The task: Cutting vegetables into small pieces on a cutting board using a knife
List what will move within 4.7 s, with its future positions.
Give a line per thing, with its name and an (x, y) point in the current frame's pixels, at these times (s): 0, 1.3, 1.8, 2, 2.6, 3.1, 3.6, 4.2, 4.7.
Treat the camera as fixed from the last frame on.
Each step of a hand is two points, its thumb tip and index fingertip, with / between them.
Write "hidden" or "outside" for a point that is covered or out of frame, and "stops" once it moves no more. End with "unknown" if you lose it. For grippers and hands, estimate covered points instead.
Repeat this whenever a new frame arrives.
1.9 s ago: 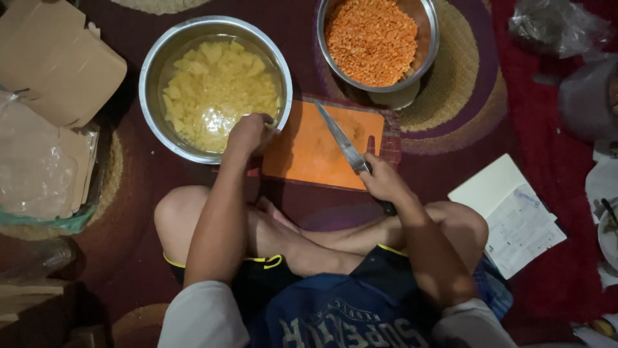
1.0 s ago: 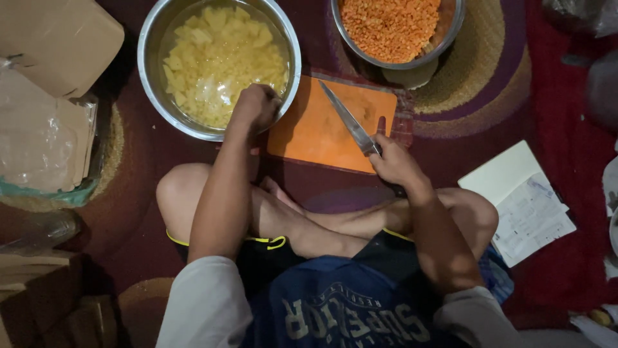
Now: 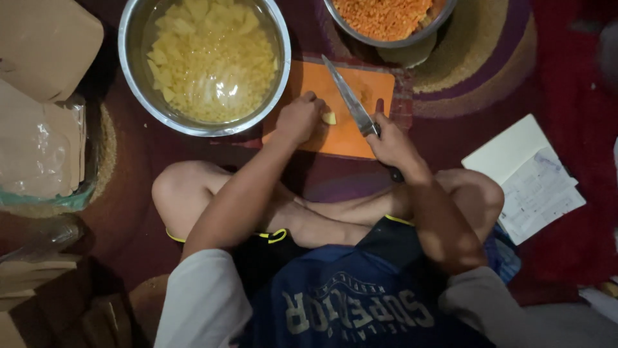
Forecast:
kitchen knife with black handle: (362, 118) (342, 119) (341, 120) (341, 122) (340, 121) (338, 121) (349, 108) (349, 114) (352, 113)
left hand: (319, 126)/(320, 113) (327, 123)/(327, 118) (324, 121)/(325, 117) (326, 118)/(327, 118) (331, 124)/(323, 118) (332, 126)/(324, 120) (331, 123)/(329, 116) (336, 133)/(334, 117) (338, 132)/(338, 115)
right hand: (371, 141)/(367, 128) (347, 141)/(351, 125) (343, 136)/(349, 124) (344, 141)/(351, 128) (342, 142)/(349, 126) (341, 138)/(347, 121) (349, 127)/(356, 108) (350, 133)/(355, 125) (353, 136)/(359, 125)

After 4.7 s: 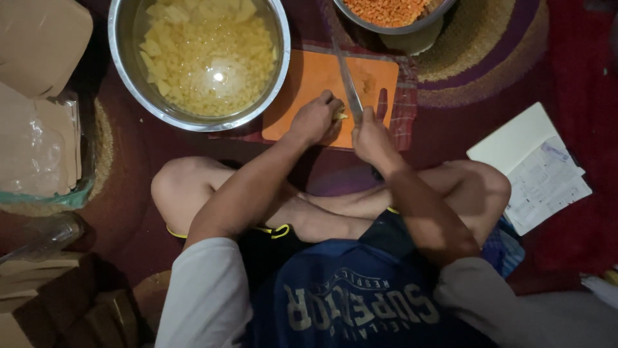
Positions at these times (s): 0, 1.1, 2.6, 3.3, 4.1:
kitchen knife with black handle: (354, 106) (342, 109) (337, 110) stops
left hand: (340, 125)/(340, 108) (332, 125)/(337, 110) (331, 122)/(331, 112) (329, 125)/(329, 113) (322, 120)/(324, 113)
right hand: (356, 129)/(362, 118) (344, 136)/(347, 123) (342, 130)/(345, 123) stops

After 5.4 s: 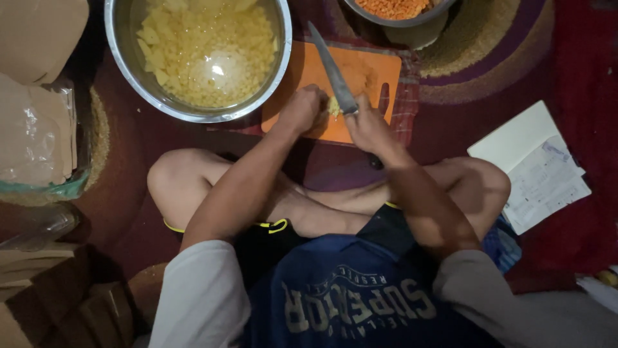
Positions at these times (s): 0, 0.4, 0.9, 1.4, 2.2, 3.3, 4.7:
kitchen knife with black handle: (345, 99) (347, 101) (346, 102) (302, 65) (368, 89) (357, 91) (366, 94)
yellow potato piece: (333, 106) (335, 108) (340, 107) (299, 65) hidden hidden hidden
left hand: (325, 112)/(325, 107) (334, 120)/(335, 100) (340, 118)/(338, 97) (264, 46)/(265, 35) (284, 74)/(277, 77) outside (336, 101)/(340, 86)
right hand: (347, 118)/(353, 107) (354, 115)/(357, 112) (350, 115)/(346, 112) (319, 84)/(307, 71) (389, 118)/(373, 90) (375, 114)/(366, 91) (371, 111)/(372, 99)

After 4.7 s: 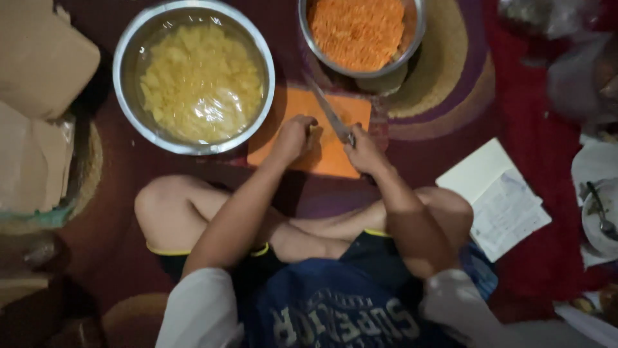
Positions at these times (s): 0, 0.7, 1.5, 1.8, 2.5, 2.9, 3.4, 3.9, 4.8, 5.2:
kitchen knife with black handle: (341, 130) (333, 130) (324, 132) (324, 131) (321, 130) (321, 135) (321, 134) (319, 130) (322, 136) (324, 135)
left hand: (314, 135)/(317, 122) (317, 144)/(316, 131) (315, 136)/(314, 138) (317, 142)/(316, 139) (318, 139)/(317, 132) (319, 140)/(315, 139) (311, 138)/(314, 142) (310, 138)/(310, 141) (316, 148)/(314, 135) (317, 148)/(314, 133)
right hand: (345, 144)/(346, 133) (337, 145)/(338, 135) (332, 147)/(331, 141) (328, 145)/(332, 137) (322, 145)/(329, 131) (327, 152)/(331, 143) (326, 147)/(331, 136) (320, 146)/(326, 136) (325, 152)/(329, 147) (329, 152)/(332, 143)

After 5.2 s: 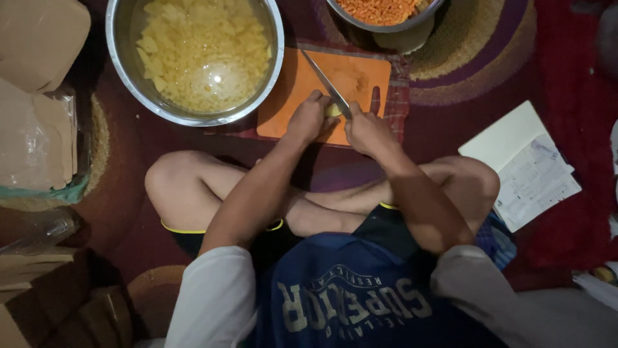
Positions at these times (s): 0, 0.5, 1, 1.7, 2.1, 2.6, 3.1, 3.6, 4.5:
kitchen knife with black handle: (344, 107) (338, 102) (337, 107) (333, 106) (335, 112) (336, 110) (345, 102) (344, 108) (270, 65)
yellow potato piece: (333, 110) (332, 111) (331, 111) (329, 114) (327, 114) (327, 114) (332, 109) (335, 113) (260, 59)
left hand: (334, 121)/(331, 105) (333, 119)/(330, 107) (331, 120)/(329, 108) (328, 120)/(327, 110) (328, 121)/(327, 111) (327, 121)/(325, 111) (324, 121)/(323, 112) (333, 125)/(332, 103) (254, 66)/(245, 50)
right hand: (349, 126)/(352, 115) (340, 118)/(344, 107) (341, 123)/(345, 118) (335, 123)/(341, 111) (336, 130)/(342, 118) (339, 127)/(344, 115) (348, 117)/(355, 107) (348, 121)/(351, 117) (290, 93)/(274, 78)

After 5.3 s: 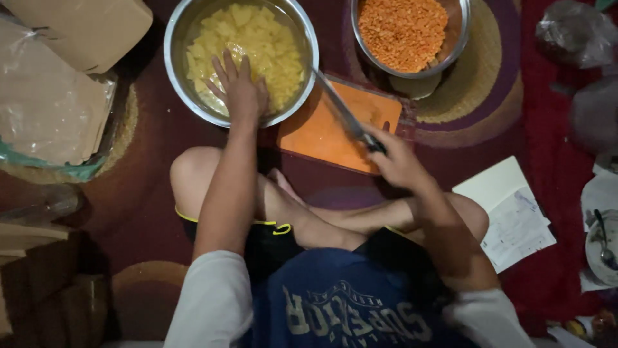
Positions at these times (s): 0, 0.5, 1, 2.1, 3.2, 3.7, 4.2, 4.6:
kitchen knife with black handle: (353, 126) (372, 132) (371, 135) (366, 142) (353, 137) (370, 128) (362, 134) (360, 136)
left hand: (260, 77)/(249, 60) (272, 59)/(281, 45) (282, 60)/(281, 62) (333, 136)/(337, 138) (345, 130)/(344, 133) (348, 135)/(354, 132) (345, 144)/(342, 137) (346, 141)/(343, 140)
right hand: (374, 156)/(357, 123) (382, 158)/(376, 135) (381, 156)/(372, 134) (369, 157)/(369, 144) (357, 157)/(359, 148) (370, 142)/(372, 134) (364, 151)/(367, 145) (364, 151)/(365, 145)

